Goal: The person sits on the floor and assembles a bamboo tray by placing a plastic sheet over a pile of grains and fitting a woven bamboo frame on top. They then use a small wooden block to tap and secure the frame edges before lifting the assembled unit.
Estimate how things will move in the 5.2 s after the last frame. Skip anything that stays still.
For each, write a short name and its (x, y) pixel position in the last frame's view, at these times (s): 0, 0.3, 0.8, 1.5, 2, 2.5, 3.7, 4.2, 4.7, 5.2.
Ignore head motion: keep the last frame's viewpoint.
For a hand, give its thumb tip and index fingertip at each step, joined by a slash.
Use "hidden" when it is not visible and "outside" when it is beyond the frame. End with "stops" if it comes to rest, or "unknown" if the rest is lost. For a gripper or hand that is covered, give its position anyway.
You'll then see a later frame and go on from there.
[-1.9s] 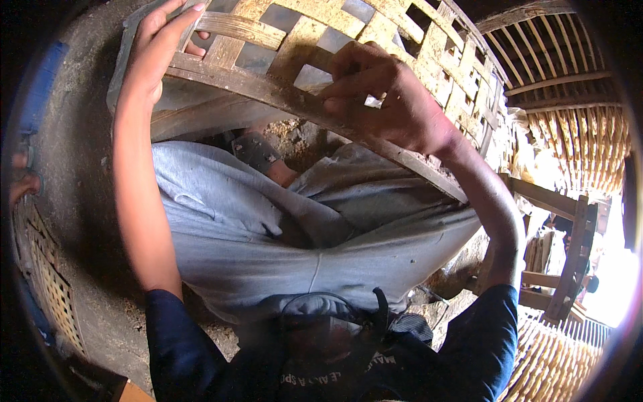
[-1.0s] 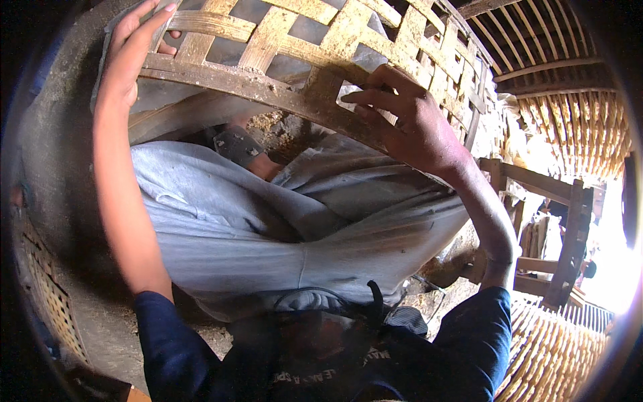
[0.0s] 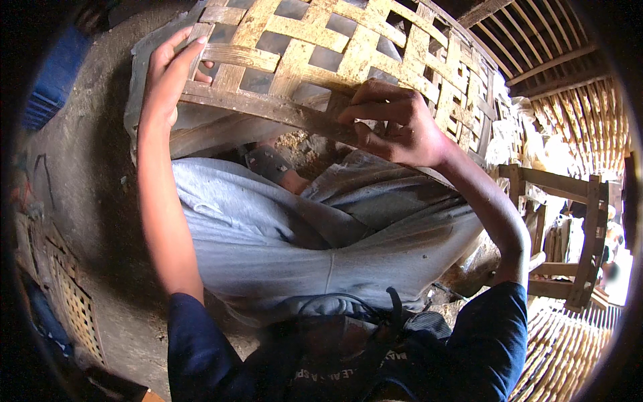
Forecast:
woven bamboo tray: (352, 40) (345, 32) (358, 44) (348, 42) (394, 35) (375, 51) (360, 68) stops
left hand: (207, 37)/(210, 29) (205, 38)/(203, 30) (204, 37)/(198, 28) (198, 36)/(201, 29) (191, 1)/outside (201, 39)/(201, 27) (120, 71)/(108, 67) (157, 49)/(147, 43) (201, 82)/(206, 52) (162, 109)/(160, 77)
right hand: (362, 128)/(346, 118) (377, 136)/(368, 123) (400, 145)/(389, 129) (453, 119)/(466, 105) (505, 129)/(502, 120) (500, 121)/(493, 126) (484, 126)/(481, 136) stops

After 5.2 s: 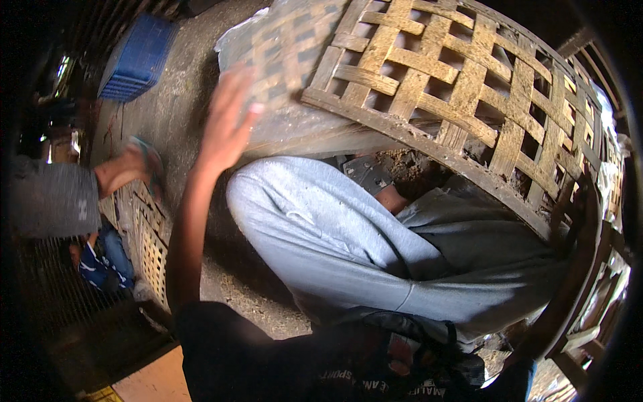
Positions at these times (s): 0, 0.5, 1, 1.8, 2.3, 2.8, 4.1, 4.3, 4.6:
woven bamboo tray: (467, 75) (460, 84) (471, 81) outside outside (354, 39) (361, 56) (357, 45) (342, 40)
left hand: (254, 111)/(250, 78) (205, 144)/(201, 130) (251, 117)/(239, 91) (171, 19)/(203, 26) (132, 29)/(170, 12) (218, 83)/(213, 55) (230, 98)/(221, 70) (227, 96)/(219, 66) (221, 91)/(212, 64)
right hand: (584, 170)/(582, 185) (585, 165)/(582, 182) (593, 165)/(587, 172) unknown

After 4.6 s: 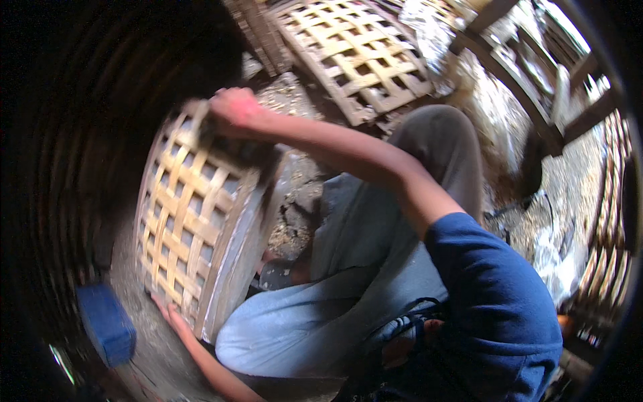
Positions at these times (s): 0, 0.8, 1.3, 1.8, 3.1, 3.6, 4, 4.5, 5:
woven bamboo tray: (189, 206) (190, 206) (199, 178) stops
crumpled translucent plastic sheet: hidden hidden hidden outside outside outside outside outside (297, 103)
left hand: (172, 303)/(152, 292) (157, 288)/(130, 284) (267, 168)/(230, 111) (442, 12)/outside (451, 7)/(446, 11) outside outside outside (130, 77)/(129, 130)
right hand: (218, 123)/(221, 111) (249, 24)/(258, 13) (466, 131)/(471, 113) (470, 140)/(480, 116) (466, 139)/(476, 117) (469, 139)/(478, 117) (470, 138)/(479, 116) (472, 130)/(480, 110) (466, 128)/(473, 109)

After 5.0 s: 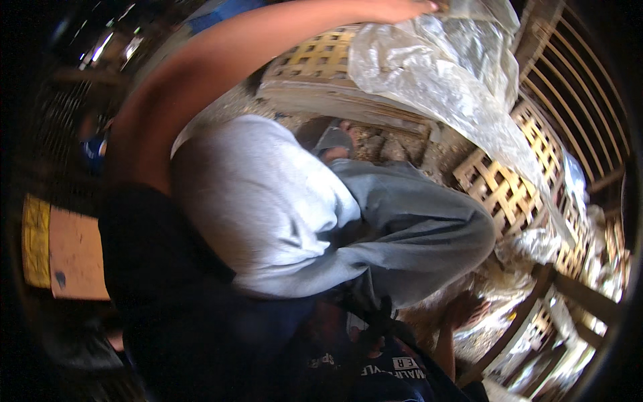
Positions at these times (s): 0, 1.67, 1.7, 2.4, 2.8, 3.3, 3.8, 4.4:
crumpled translucent plastic sheet: (452, 85) (314, 21) (302, 20) outside (274, 20) (263, 7) (274, 16) (280, 22)
left hand: (441, 8)/(415, 12) outside/(328, 2) (316, 4)/(325, 5) (293, 40)/(299, 46) (298, 50)/(312, 62) (271, 84)/(297, 83) (294, 89)/(300, 82) (307, 83)/(312, 80)
right hand: (469, 292)/(486, 296) (514, 170)/(521, 170) (511, 135)/(519, 134) (327, 26)/(309, 9) (324, 6)/(319, 1) outside (326, 0)/outside outside

